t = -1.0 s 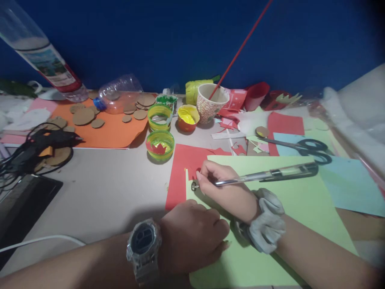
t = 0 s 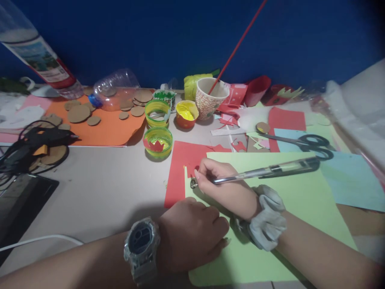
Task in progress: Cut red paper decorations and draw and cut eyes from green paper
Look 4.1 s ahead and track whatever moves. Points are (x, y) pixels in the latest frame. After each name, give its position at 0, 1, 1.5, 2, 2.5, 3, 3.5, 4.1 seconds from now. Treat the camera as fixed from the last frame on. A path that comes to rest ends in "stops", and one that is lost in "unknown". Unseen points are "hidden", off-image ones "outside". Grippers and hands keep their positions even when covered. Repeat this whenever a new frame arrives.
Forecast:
clear black gel pen: (265, 173) (257, 173) (253, 170) (253, 168) (254, 170) (255, 170) (255, 169) (259, 170)

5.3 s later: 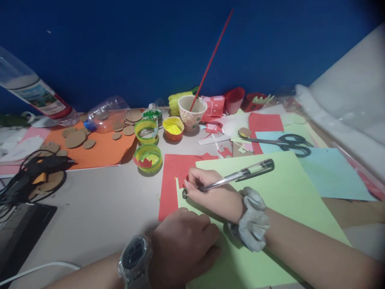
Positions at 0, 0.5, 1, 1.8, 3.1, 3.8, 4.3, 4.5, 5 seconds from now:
clear black gel pen: (236, 176) (238, 175) (238, 176) (247, 176) stops

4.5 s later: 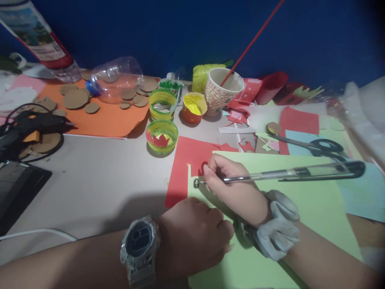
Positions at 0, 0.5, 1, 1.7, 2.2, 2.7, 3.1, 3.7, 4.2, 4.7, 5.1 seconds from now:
clear black gel pen: (290, 174) (289, 175) (288, 176) (286, 177) (289, 177) (290, 175) (287, 176) (282, 174) (277, 174) (273, 177) (273, 176)

